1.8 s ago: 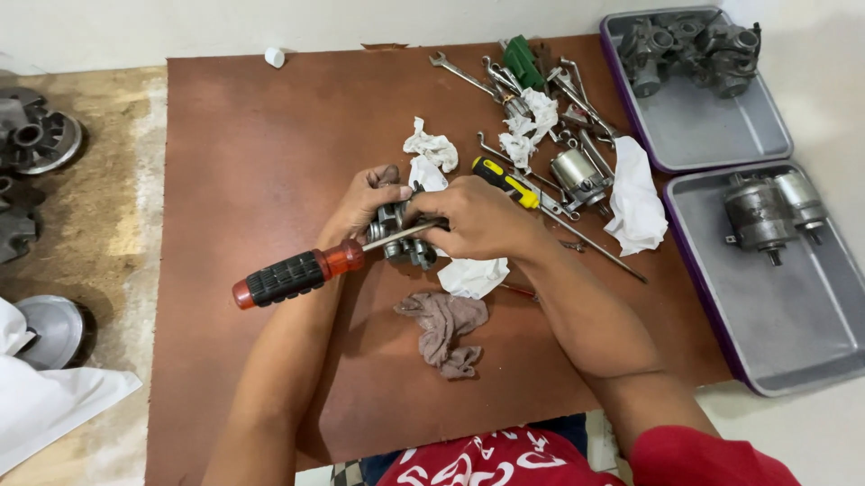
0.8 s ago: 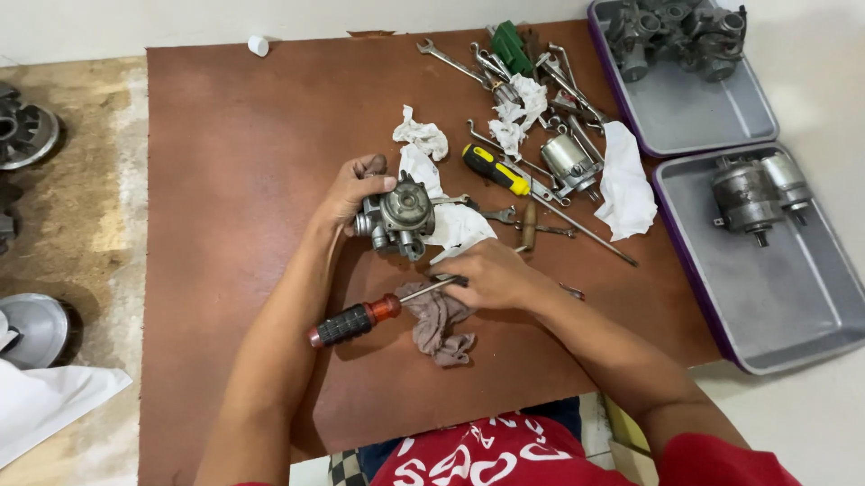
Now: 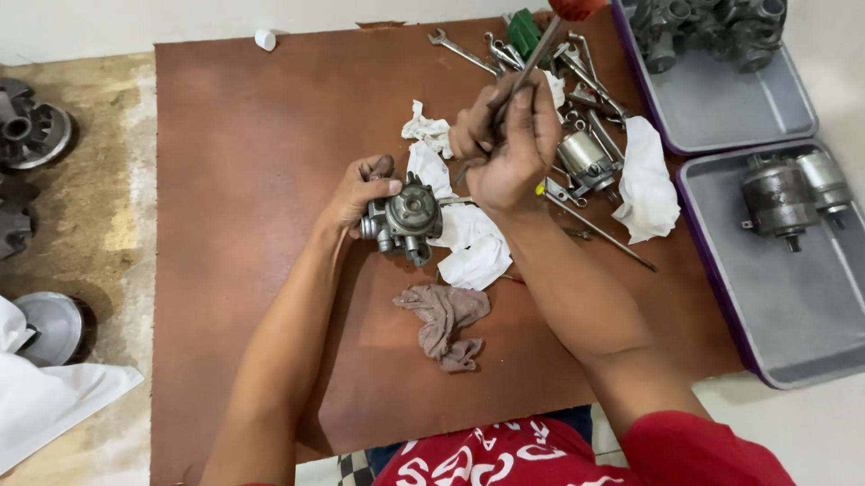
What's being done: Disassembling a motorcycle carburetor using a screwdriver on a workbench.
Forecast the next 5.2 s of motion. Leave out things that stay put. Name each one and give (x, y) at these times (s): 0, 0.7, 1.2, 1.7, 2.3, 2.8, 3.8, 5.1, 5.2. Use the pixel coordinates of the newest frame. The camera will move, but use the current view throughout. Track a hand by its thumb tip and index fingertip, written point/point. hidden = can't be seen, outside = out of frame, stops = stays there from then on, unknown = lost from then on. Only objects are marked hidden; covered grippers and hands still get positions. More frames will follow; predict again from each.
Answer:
red and black handled screwdriver: (557, 22) (516, 27) (507, 32) (514, 23) (513, 16) (510, 19) (529, 10) (420, 121) (420, 121)
right hand: (520, 93)/(494, 103) (489, 92)/(466, 103) (477, 99)/(459, 89) (479, 93)/(458, 89) (476, 87)/(471, 82) (486, 83)/(459, 86) (488, 82)/(469, 75) (434, 194)/(432, 172) (434, 191)/(431, 174)

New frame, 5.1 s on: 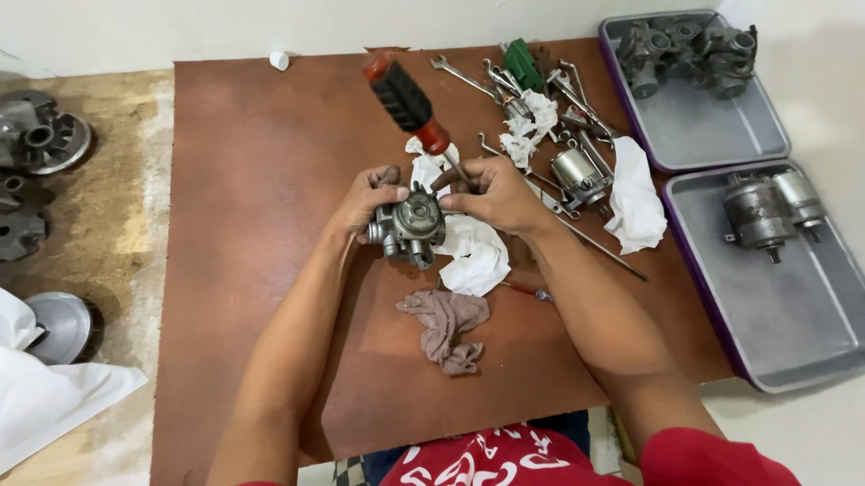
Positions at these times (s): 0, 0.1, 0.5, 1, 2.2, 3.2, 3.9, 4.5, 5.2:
red and black handled screwdriver: (430, 135) (429, 135) (429, 130) (446, 171) (478, 150) (440, 162) (430, 156) stops
round metal carburetor top cap: (419, 212) (419, 212) (419, 212) (419, 212) (419, 212) (419, 212) (412, 210) (469, 157) (484, 156)
left hand: (409, 195)/(375, 191) (408, 195)/(374, 191) (411, 194)/(376, 190) (411, 191)/(373, 188) (408, 190)/(375, 187) (404, 194)/(374, 189) (396, 177)/(383, 188) stops
right hand: (441, 204)/(439, 183) (441, 201)/(438, 184) (438, 194)/(438, 186) (468, 229)/(463, 218) (488, 206)/(475, 194) (449, 198)/(451, 184) (419, 241)/(412, 189) (500, 160)/(458, 157) (524, 144)/(468, 170)

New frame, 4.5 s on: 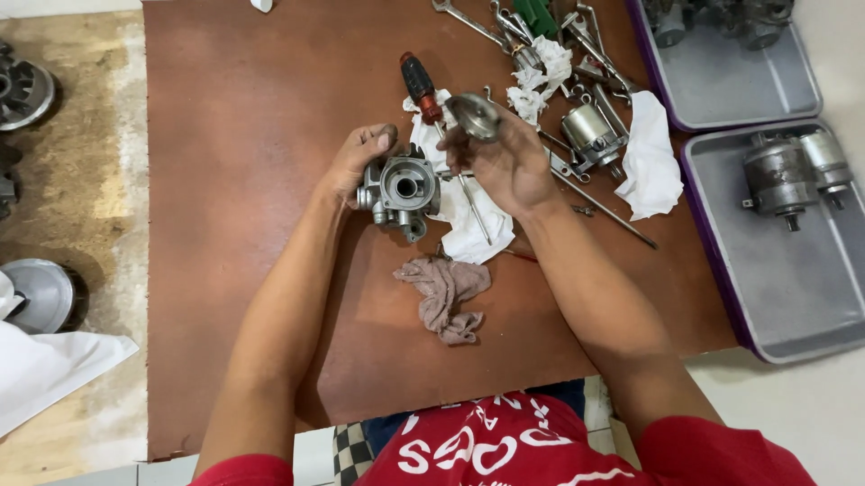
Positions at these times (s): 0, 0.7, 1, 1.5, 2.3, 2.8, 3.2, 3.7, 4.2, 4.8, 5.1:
grey metal carburetor body: (400, 193) (399, 195) (399, 195) (398, 195) (394, 194) (401, 197) (402, 193) (403, 191) (405, 187) (409, 179) (406, 176)
round metal carburetor top cap: (473, 116) (489, 115) (494, 117) (459, 138) (447, 178) hidden hidden hidden hidden hidden hidden
left hand: (391, 137)/(379, 151) (390, 141)/(377, 153) (390, 142)/(378, 153) (389, 143)/(376, 153) (393, 150)/(367, 152) (407, 148)/(375, 155) (412, 144)/(382, 154) (413, 134)/(393, 154) (391, 110)/(384, 142) (362, 100)/(396, 130) (357, 98)/(394, 125)
right hand: (507, 120)/(461, 115) (535, 101)/(472, 131) (536, 106)/(474, 135) (460, 159)/(469, 118) (447, 221)/(435, 165) (430, 248)/(417, 200) (436, 221)/(436, 207) (446, 205)/(440, 208) (447, 201)/(443, 204) (453, 185)/(447, 197) (447, 188)/(440, 201)

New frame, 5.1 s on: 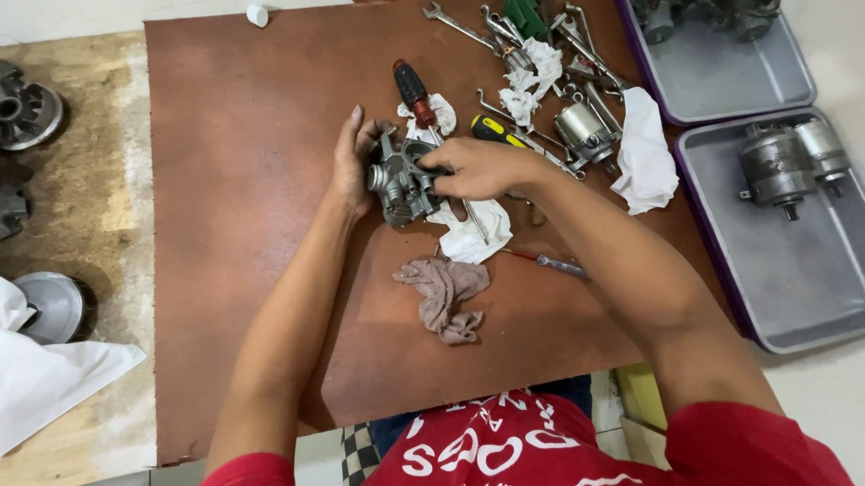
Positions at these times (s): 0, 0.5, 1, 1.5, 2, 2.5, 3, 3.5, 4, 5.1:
grey metal carburetor body: (404, 181) (402, 180) (410, 175) (417, 144) (409, 157) (401, 165) (410, 155) (409, 165) (408, 164) (398, 152)
left hand: (353, 107)/(391, 132) (348, 106)/(387, 130) (323, 97)/(380, 115) (353, 110)/(402, 120) (368, 126)/(393, 129) (365, 134)/(370, 131) (380, 141)/(362, 127) (349, 139)/(381, 103) (347, 133)/(391, 114) (320, 124)/(354, 102)
right hand: (443, 190)/(437, 203) (436, 183)/(433, 194) (458, 178)/(444, 186) (462, 175)/(453, 178) (460, 182)/(449, 181) (418, 201)/(430, 185) (451, 204)/(430, 145) (430, 205)/(417, 180) (421, 201)/(411, 170) (427, 185)/(454, 169)

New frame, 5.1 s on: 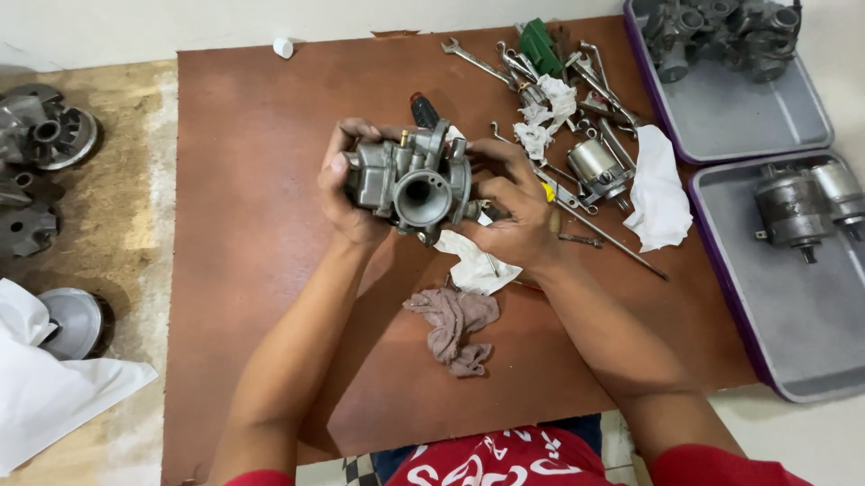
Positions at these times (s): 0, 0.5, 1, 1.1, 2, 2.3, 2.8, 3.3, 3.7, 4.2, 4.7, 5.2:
grey metal carburetor body: (412, 182) (409, 178) (404, 180) (405, 178) (393, 188) (392, 188) (404, 172) (405, 168) (407, 171) (420, 162) (452, 145) (482, 126)
left hand: (339, 155)/(372, 134) (337, 154)/(369, 127) (327, 143)/(366, 125) (328, 141)/(370, 124) (338, 140)/(373, 146) (306, 178)/(338, 180) (328, 143)/(368, 145) (342, 134)/(384, 136) (334, 145)/(372, 135) (359, 146)/(399, 126) (432, 179)/(449, 116) (443, 138)/(503, 68)
right hand: (441, 214)/(467, 199) (441, 214)/(468, 212) (438, 220)/(465, 207) (437, 220)/(462, 207) (425, 247)/(441, 227) (426, 246)/(443, 224) (423, 229)/(439, 194) (425, 224)/(437, 177) (443, 211)/(447, 191) (456, 209)/(455, 183) (494, 169)/(487, 156) (521, 140)/(506, 143)

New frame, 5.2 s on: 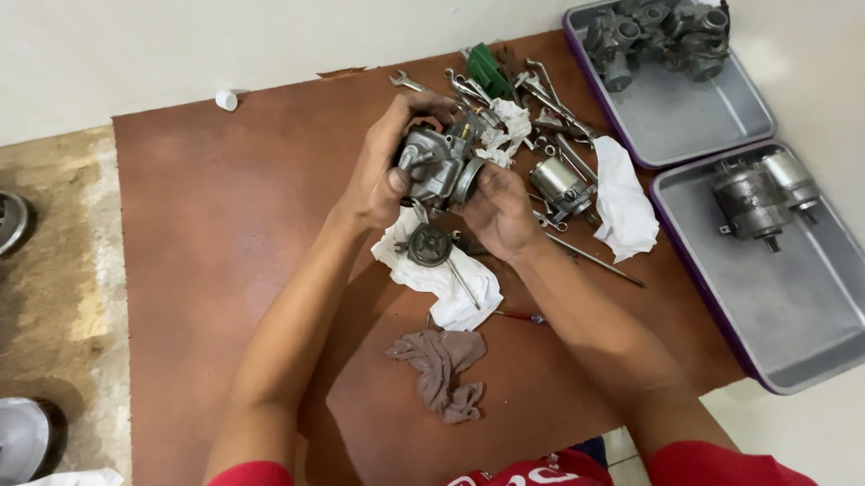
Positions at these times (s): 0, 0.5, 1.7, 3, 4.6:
grey metal carburetor body: (439, 162) (456, 169) (475, 180) (443, 162) (420, 212)
round metal carburetor top cap: (428, 244) (428, 244) (428, 244) (428, 244) (443, 261)
left hand: (401, 187)/(451, 105) (345, 153)/(456, 84) (374, 146)/(460, 84) (453, 195)/(444, 137) (417, 219)/(416, 202)
right hand: (479, 167)/(465, 171) (495, 161)/(452, 148) (506, 163)/(472, 155) (483, 166)/(447, 175) (465, 282)/(442, 250)

